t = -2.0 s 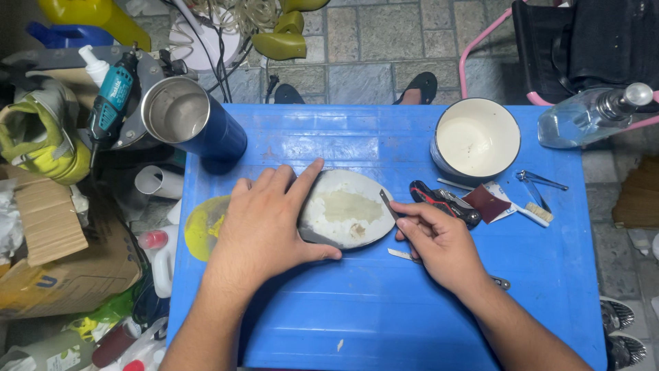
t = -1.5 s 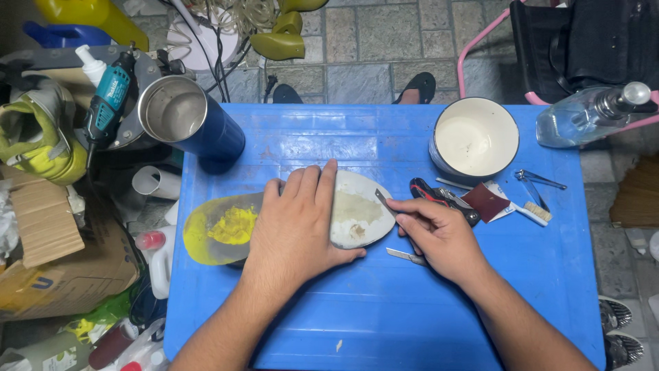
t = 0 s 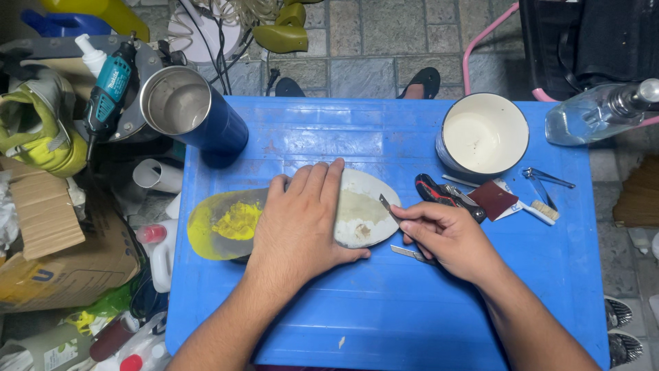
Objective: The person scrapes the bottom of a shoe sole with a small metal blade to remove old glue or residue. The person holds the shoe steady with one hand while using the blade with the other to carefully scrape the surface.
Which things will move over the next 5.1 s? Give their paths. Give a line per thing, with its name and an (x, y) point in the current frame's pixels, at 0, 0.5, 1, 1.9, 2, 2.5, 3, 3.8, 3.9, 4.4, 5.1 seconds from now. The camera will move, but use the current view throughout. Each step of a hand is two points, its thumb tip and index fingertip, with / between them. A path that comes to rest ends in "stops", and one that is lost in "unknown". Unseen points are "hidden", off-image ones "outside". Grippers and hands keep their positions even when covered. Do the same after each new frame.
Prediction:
left hand: (364, 262)/(335, 160) (363, 260)/(334, 159) (368, 240)/(322, 153) (368, 237)/(322, 154) (369, 238)/(323, 154) (368, 237)/(324, 154) (371, 238)/(325, 153) (372, 241)/(324, 154) (370, 241)/(325, 154) (368, 242)/(323, 154) (362, 261)/(334, 152)
right hand: (405, 229)/(391, 213) (403, 230)/(392, 213) (396, 229)/(390, 210) (392, 225)/(387, 203) (391, 231)/(387, 209) (392, 227)/(387, 204) (393, 218)/(389, 197) (393, 220)/(385, 200) (393, 222)/(385, 202) (389, 233)/(384, 213) (413, 227)/(406, 204)

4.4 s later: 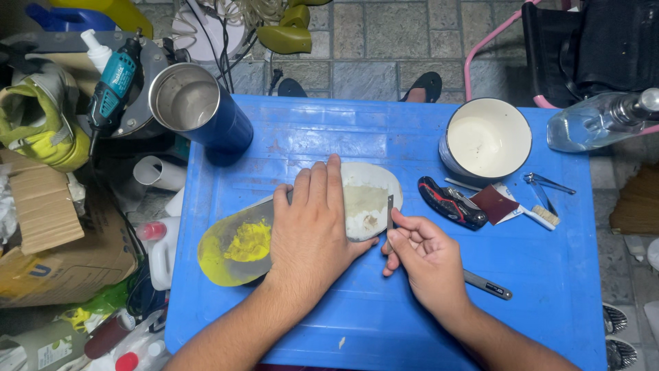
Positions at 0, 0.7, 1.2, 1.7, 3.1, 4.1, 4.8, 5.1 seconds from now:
grey and yellow sneaker with worn sole: (299, 224) (301, 221) (338, 213) (342, 207) (366, 205) stops
small dark metal blade: (390, 211) (405, 211) (438, 188) (424, 190) (393, 216) (388, 216) (383, 212) (386, 216)
left hand: (373, 245)/(331, 156) (366, 263)/(342, 154) (362, 290)/(379, 192) (380, 293)/(366, 221) (353, 174)/(353, 133) (361, 190)/(352, 144) stops
right hand: (393, 236)/(388, 216) (417, 231)/(410, 207) (440, 214)/(437, 186) (431, 217)/(426, 195) (413, 230)/(402, 218) (416, 225)/(398, 211) stops

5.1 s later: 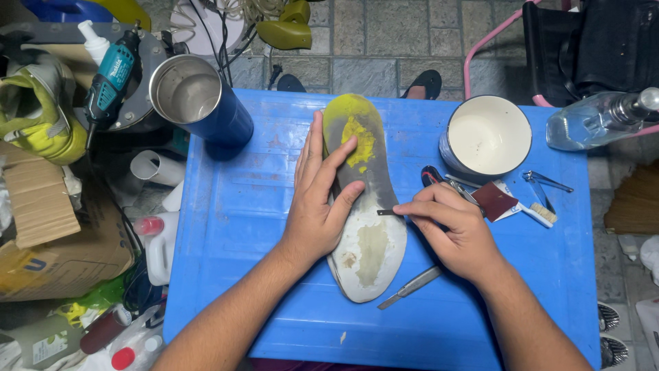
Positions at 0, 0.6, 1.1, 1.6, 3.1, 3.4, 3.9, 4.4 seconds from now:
grey and yellow sneaker with worn sole: (367, 198) (366, 198) (366, 198) (366, 198) (338, 195) stops
small dark metal blade: (387, 212) (381, 208) (381, 210) (384, 211) (356, 216) stops
left hand: (363, 185)/(354, 140) (362, 184)/(353, 140) (362, 185)/(355, 141) (363, 186)/(356, 141) (328, 249)/(350, 159) stops
right hand: (414, 219)/(399, 208) (406, 217)/(393, 205) (409, 218)/(391, 205) (410, 215)/(395, 204) (379, 219)/(369, 212) (384, 218)/(370, 211) (387, 216)/(370, 210) (382, 218)/(368, 211)

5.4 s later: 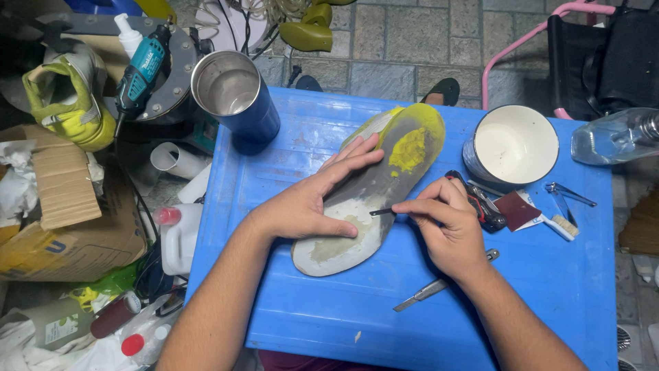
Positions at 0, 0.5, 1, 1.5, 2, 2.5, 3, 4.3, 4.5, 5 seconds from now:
grey and yellow sneaker with worn sole: (371, 188) (369, 188) (369, 191) (369, 192) (370, 191) (370, 190) (371, 189) (378, 175) (381, 187) (373, 190)
small dark metal blade: (382, 211) (376, 215) (383, 218) (381, 214) (377, 221) (383, 216) (379, 219) (431, 192) (426, 199) (368, 217)
left hand: (358, 241)/(382, 153) (356, 242)/(381, 155) (356, 242)/(381, 156) (356, 243)/(381, 156) (357, 244)/(382, 156) (357, 246)/(382, 154) (356, 243)/(382, 154) (385, 227)/(395, 206) (368, 229)/(364, 218) (334, 223)/(348, 205)
right hand: (410, 213)/(397, 205) (405, 217)/(390, 211) (411, 217)/(397, 209) (408, 217)/(395, 208) (406, 221)/(391, 214) (409, 219)/(396, 210) (406, 220)/(392, 212) (442, 204)/(434, 198) (434, 206)/(429, 203) (388, 231)/(382, 218)

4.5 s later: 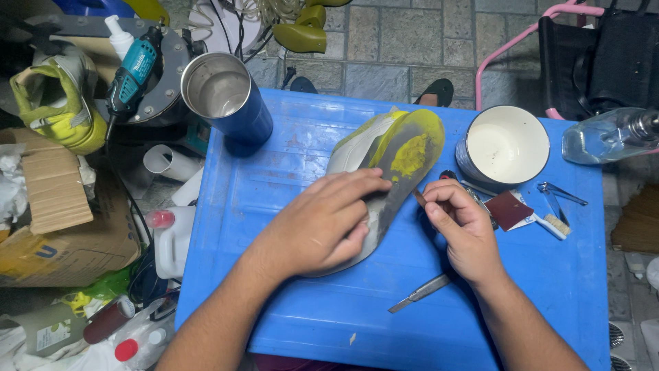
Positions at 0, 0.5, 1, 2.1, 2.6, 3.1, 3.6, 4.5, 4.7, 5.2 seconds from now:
small dark metal blade: (421, 199) (364, 218) (368, 221) (357, 216) (351, 214) (353, 215) (357, 214) (346, 214) stops
left hand: (364, 230)/(359, 219) (329, 224)/(343, 206) (329, 223)/(343, 205) (330, 222)/(345, 213) (329, 221)/(345, 210) (327, 222)/(337, 205) (328, 220)/(326, 209) (327, 220)/(338, 204) stops
right hand: (430, 207)/(424, 203) (384, 232)/(378, 218) (390, 231)/(384, 215) (385, 225)/(371, 212) (380, 225)/(366, 212) (386, 227)/(367, 213) (391, 227)/(371, 212) (379, 226)/(361, 212) (382, 229)/(365, 214) (385, 227)/(362, 213)

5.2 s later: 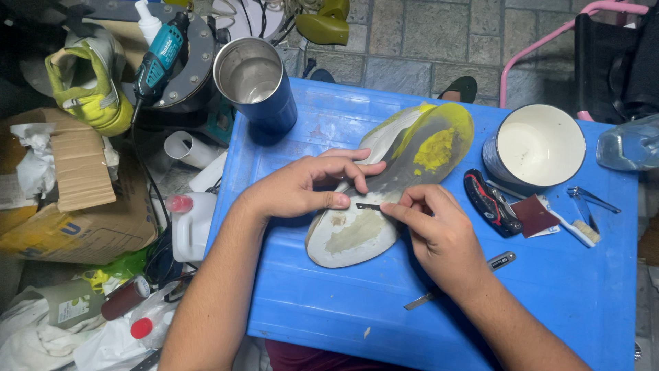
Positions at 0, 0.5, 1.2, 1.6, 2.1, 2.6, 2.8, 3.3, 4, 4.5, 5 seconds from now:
small dark metal blade: (370, 206) (373, 205) (370, 206) (372, 207) (376, 209) (369, 207) (373, 210) (368, 209) (375, 209) (381, 210) (385, 211)
left hand: (350, 210)/(362, 193) (348, 205)/(354, 191) (352, 206)/(352, 193) (353, 205)/(348, 193) (355, 207)/(349, 194) (356, 207)/(347, 193) (354, 207)/(348, 194) (356, 206)/(349, 193) (357, 205)/(362, 193) (357, 208)/(367, 201) (354, 209)/(367, 202)
right hand: (406, 220)/(384, 205) (412, 218)/(386, 203) (409, 220)/(385, 204) (406, 219)/(384, 205) (409, 222)/(392, 207) (401, 222)/(383, 207) (412, 226)/(389, 210) (406, 223)/(383, 208) (411, 223)/(388, 209) (410, 221)/(398, 209) (423, 224)/(402, 208)

